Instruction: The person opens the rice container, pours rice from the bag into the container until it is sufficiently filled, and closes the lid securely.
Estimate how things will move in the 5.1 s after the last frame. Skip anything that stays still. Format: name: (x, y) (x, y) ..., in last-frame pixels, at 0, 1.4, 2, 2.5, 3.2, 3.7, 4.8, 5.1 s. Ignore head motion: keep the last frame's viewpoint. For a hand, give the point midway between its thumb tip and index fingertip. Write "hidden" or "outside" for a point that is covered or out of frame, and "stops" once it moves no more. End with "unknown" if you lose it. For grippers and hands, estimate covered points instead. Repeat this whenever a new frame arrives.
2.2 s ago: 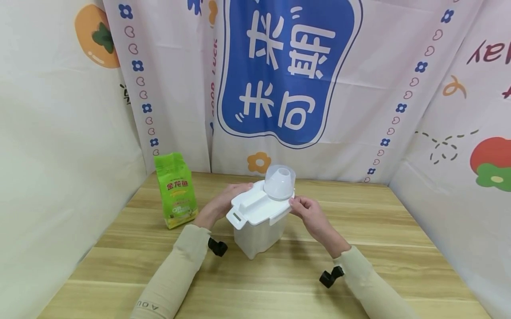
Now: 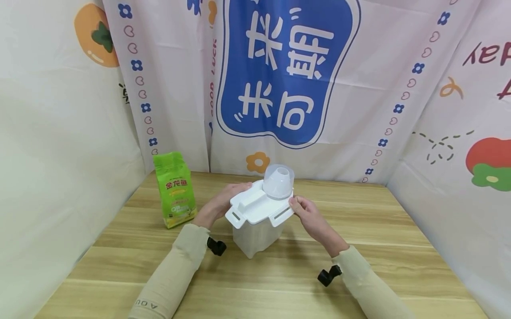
left hand: (247, 188) (246, 189) (240, 177) (251, 190) (250, 198) (247, 193) (240, 191) (239, 191)
right hand: (283, 205) (281, 204) (285, 195) (284, 178) (278, 176) (280, 178) (281, 198) (281, 201)

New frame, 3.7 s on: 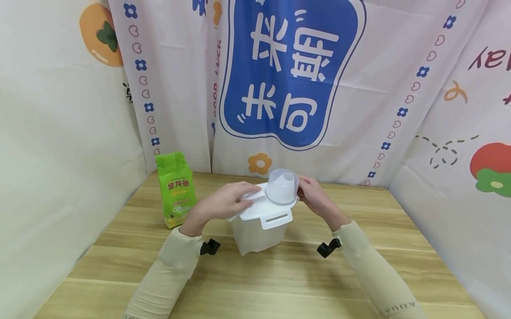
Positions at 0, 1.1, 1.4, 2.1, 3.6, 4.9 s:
right hand: (283, 180) (284, 200) (284, 203) stops

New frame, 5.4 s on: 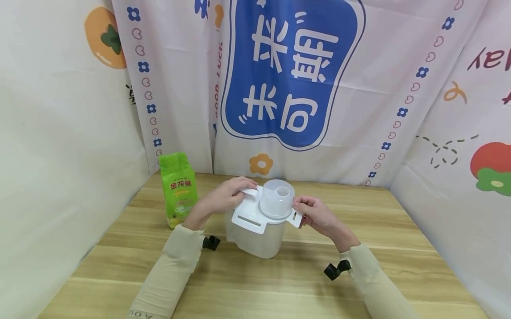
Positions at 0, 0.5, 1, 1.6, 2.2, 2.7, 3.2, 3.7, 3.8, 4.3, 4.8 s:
translucent plastic rice container: (258, 235) (258, 235) (257, 234) (257, 234) (257, 235) (259, 236) (265, 238) (268, 238) (268, 238) (269, 237) (269, 233)
white lid with clear measuring cup: (262, 206) (262, 206) (261, 204) (260, 204) (260, 203) (263, 204) (268, 207) (271, 207) (271, 207) (274, 205) (274, 197)
left hand: (243, 192) (241, 191) (237, 186) (226, 191) (234, 208) (238, 210) (245, 212) (249, 213) (248, 213) (249, 215) (250, 218)
right hand: (285, 207) (286, 198) (289, 192) (284, 189) (278, 195) (276, 195) (277, 199) (280, 199) (280, 198) (282, 191) (276, 181)

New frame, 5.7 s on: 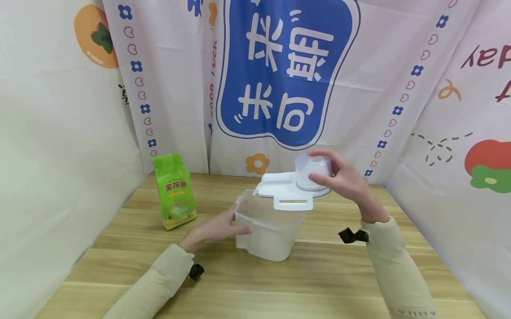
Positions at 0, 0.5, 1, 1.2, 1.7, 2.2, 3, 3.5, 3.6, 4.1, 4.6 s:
white lid with clear measuring cup: (295, 184) (323, 188) (335, 191) (340, 194) (347, 195) (349, 201) (353, 208) (354, 214) stops
right hand: (303, 165) (334, 171) (344, 176) (347, 180) (351, 182) (351, 187) (356, 197) (357, 206) (356, 206) (359, 203) (351, 198)

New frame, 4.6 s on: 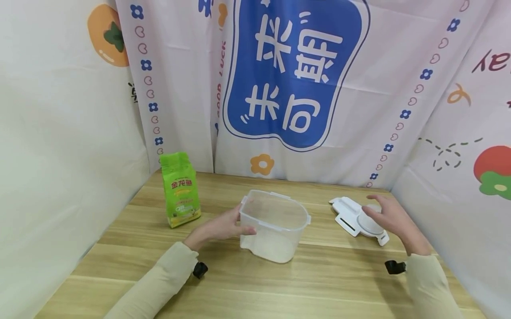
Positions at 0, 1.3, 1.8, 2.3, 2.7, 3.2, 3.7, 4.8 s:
left hand: (247, 212) (179, 162) (139, 152) (147, 159) (164, 168) (175, 179) (181, 190) (180, 205)
right hand: (357, 201) (300, 217) (294, 222) (289, 221) (285, 220) stops

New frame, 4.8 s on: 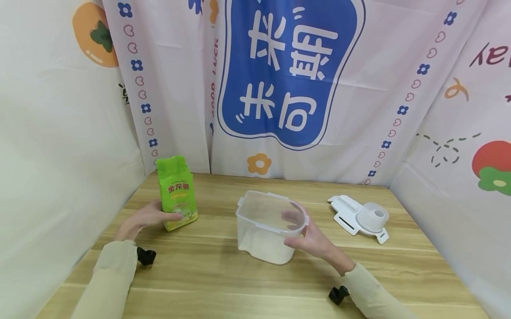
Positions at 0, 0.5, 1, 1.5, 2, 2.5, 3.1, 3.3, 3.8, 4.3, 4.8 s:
green rice bag: (177, 193) (178, 192) (175, 180) (169, 171) (177, 169) (205, 175) (214, 176) (221, 180) (234, 189) (246, 193) (252, 197)
left hand: (175, 208) (175, 205) (176, 193) (172, 182) (176, 178) (199, 184) (202, 184) (209, 186) (221, 194) (233, 195) (238, 199)

